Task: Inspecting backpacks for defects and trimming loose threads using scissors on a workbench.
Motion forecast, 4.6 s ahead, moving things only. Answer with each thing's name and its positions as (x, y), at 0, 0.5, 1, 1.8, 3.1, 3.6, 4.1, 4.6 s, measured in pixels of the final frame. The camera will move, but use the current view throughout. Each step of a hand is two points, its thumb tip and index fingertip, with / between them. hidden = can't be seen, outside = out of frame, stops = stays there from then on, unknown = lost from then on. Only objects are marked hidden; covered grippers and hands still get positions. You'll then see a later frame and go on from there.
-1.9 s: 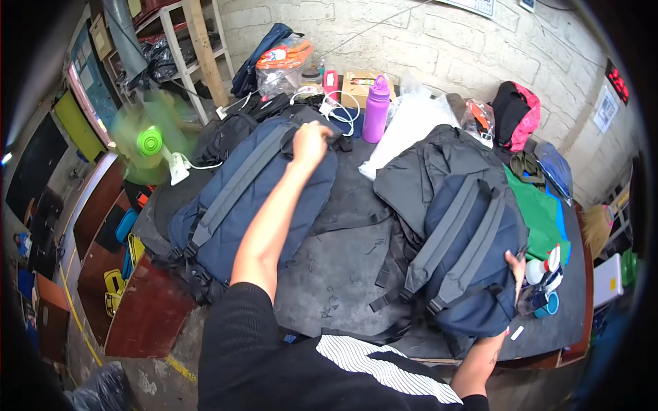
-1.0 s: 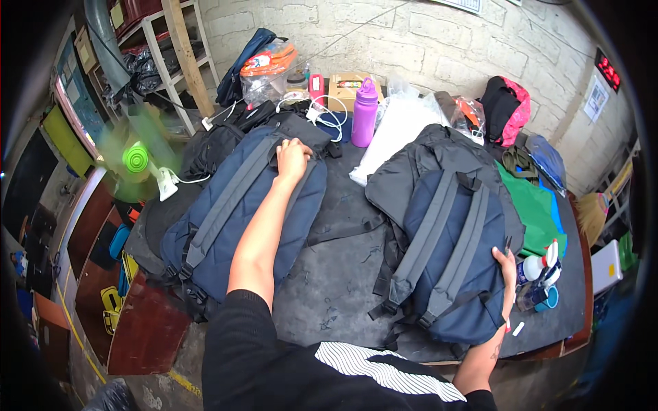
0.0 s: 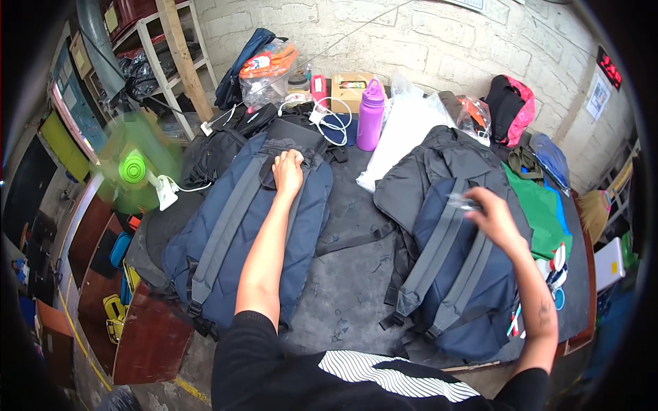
navy backpack panel with gray straps: (463, 269) (463, 269) (463, 269) (463, 269) (313, 216) (263, 229) (236, 222) (248, 215)
black quilted backpack panel with pocket: (458, 166) (458, 166) (458, 166) (458, 166) (458, 166) (458, 166) (458, 166) (484, 216)
green-handled thread snips: (466, 203) (329, 173) (322, 172) hidden (433, 219) (329, 258) (288, 250) (370, 275)
navy backpack panel with gray straps and top flap: (247, 231) (250, 231) (248, 232) (314, 197) stops
left hand: (298, 158)/(298, 159) (305, 161)/(306, 161) (296, 160)/(297, 160) (350, 180)/(348, 183) (221, 280)/(214, 239) (172, 275)/(162, 272) (209, 251)/(199, 232) (225, 255)/(217, 222)
right hand: (470, 218)/(467, 197) (330, 182)/(330, 169) (325, 178)/(325, 169) (504, 210)/(501, 211) (408, 210)/(423, 191) (305, 258)/(315, 247) (274, 253)/(285, 242) (495, 256)/(504, 256)

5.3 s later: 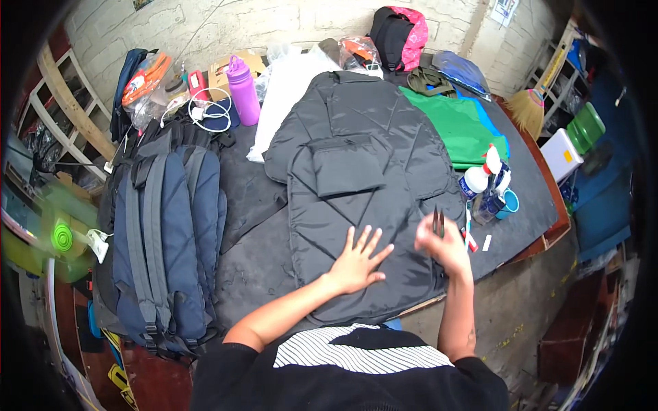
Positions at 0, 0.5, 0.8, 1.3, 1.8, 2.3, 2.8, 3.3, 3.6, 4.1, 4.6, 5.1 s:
black quilted backpack panel with pocket: (358, 226) (344, 226) (347, 227) (358, 224) (359, 223) (356, 220) (353, 219) (367, 221) (365, 224) (372, 221) stops
green-handled thread snips: (438, 224) (380, 155) (388, 161) (409, 122) (394, 122) (354, 147) (348, 139) (459, 146) (534, 242) (547, 296) (433, 163) (396, 131)
left hand: (381, 274)/(389, 245) (342, 157)/(345, 147) (348, 150)/(345, 149) (307, 131)/(312, 130) (329, 142)/(334, 140) (330, 131)/(331, 133) (326, 127)/(327, 128) (366, 113)/(369, 112) (334, 104)/(325, 111) (377, 119)/(381, 114) (387, 119)/(378, 127) (384, 114)/(380, 118)
right hand: (416, 232)/(419, 233) (360, 164)/(365, 152) (371, 169)/(375, 154) (399, 123)/(395, 112) (378, 127)/(378, 124) (351, 148)/(357, 144) (349, 139)/(354, 137) (454, 147)/(449, 147) (526, 241)/(524, 239) (543, 291)/(555, 288) (431, 165)/(436, 158) (395, 135)/(405, 133)

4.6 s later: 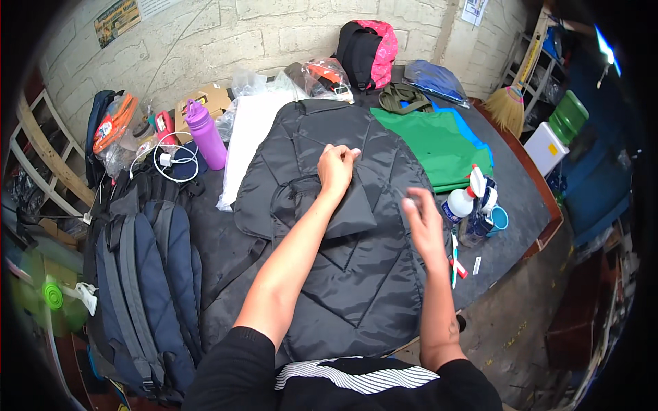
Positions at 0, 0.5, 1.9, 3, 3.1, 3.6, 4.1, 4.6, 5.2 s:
green-handled thread snips: (411, 199) (368, 170) (369, 169) (391, 148) (369, 144) (317, 167) (318, 168) (312, 201) (290, 209)
left hand: (359, 153)/(349, 162) (353, 152)/(350, 157) (355, 155)/(352, 158) (276, 151)/(290, 163) (279, 153)/(291, 164) (298, 157)/(296, 157) (297, 158)/(298, 157) (288, 198)/(283, 196) (275, 191)/(279, 200)
right hand: (409, 203)/(414, 194) (366, 175)/(377, 171) (366, 173)/(379, 171) (379, 153)/(391, 140) (359, 151)/(371, 137) (316, 171)/(327, 164) (316, 168)/(325, 163) (307, 200)/(314, 195) (291, 211)/(296, 205)

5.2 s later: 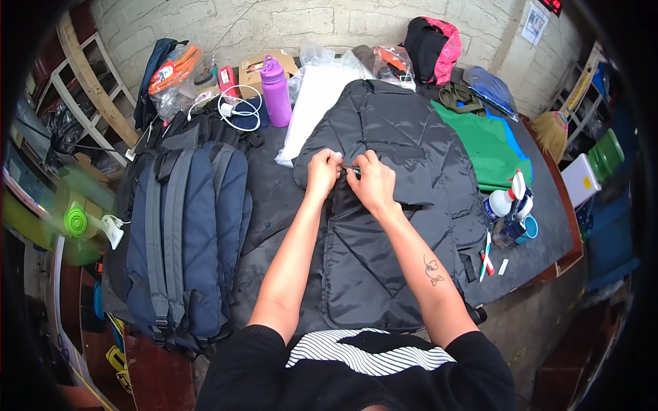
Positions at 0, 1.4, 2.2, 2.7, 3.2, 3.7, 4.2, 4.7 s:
black quilted backpack panel with pocket: (386, 238) (386, 235) (390, 190) (392, 186) stops
green-handled thread snips: (352, 170) (384, 238) (389, 211) (369, 241) (346, 248) (357, 236) (341, 236) (347, 233)
left hand: (338, 153)/(339, 161) (335, 222)/(331, 224) (314, 242)/(315, 241) (334, 245)/(335, 249) (337, 248)/(338, 249) (320, 213)/(323, 213) (329, 207)/(332, 211) (334, 212)/(336, 217)
right hand: (352, 172)/(358, 167) (375, 236)/(384, 225) (383, 218)/(395, 205) (368, 245)/(374, 234) (353, 253)/(355, 243) (359, 219)/(350, 223) (344, 224)/(336, 231) (348, 219)/(342, 226)

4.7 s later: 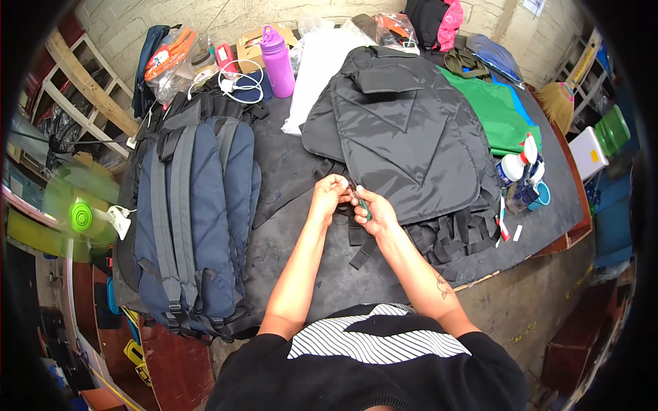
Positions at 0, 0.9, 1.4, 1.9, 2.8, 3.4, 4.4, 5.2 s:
black quilted backpack panel with pocket: (404, 146) (405, 148) (405, 151) (410, 159) (391, 164) hidden (393, 163) (388, 167)
green-handled thread snips: (360, 200) (359, 200) (364, 209) (496, 218) (494, 209) (464, 216) (477, 215) (455, 197)
left hand: (346, 179)/(348, 185) (347, 180)/(349, 187) (341, 175)/(344, 182) (432, 242)/(444, 221) (415, 222)/(438, 194) unknown
right hand: (360, 187)/(354, 193) (360, 186)/(354, 195) (365, 191)/(358, 203) (501, 211)/(489, 210) (477, 207)/(483, 206) (460, 219)/(467, 212) (472, 209)/(476, 207) (453, 195)/(453, 190)

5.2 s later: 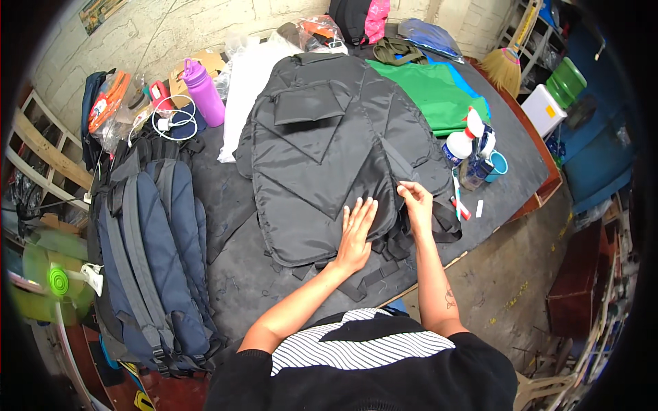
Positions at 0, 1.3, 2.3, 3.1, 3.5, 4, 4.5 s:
black quilted backpack panel with pocket: (323, 177) (326, 195) (325, 201) (323, 213) stops
green-handled thread snips: (402, 189) hidden (406, 189) (397, 176) (395, 180) (391, 185) (387, 190)
right hand: (399, 188)/(398, 183) (404, 199)/(399, 202) (409, 186)/(403, 189) (389, 179)/(395, 174) (390, 189)/(390, 187) (387, 182)/(386, 181) (372, 206)/(377, 180)

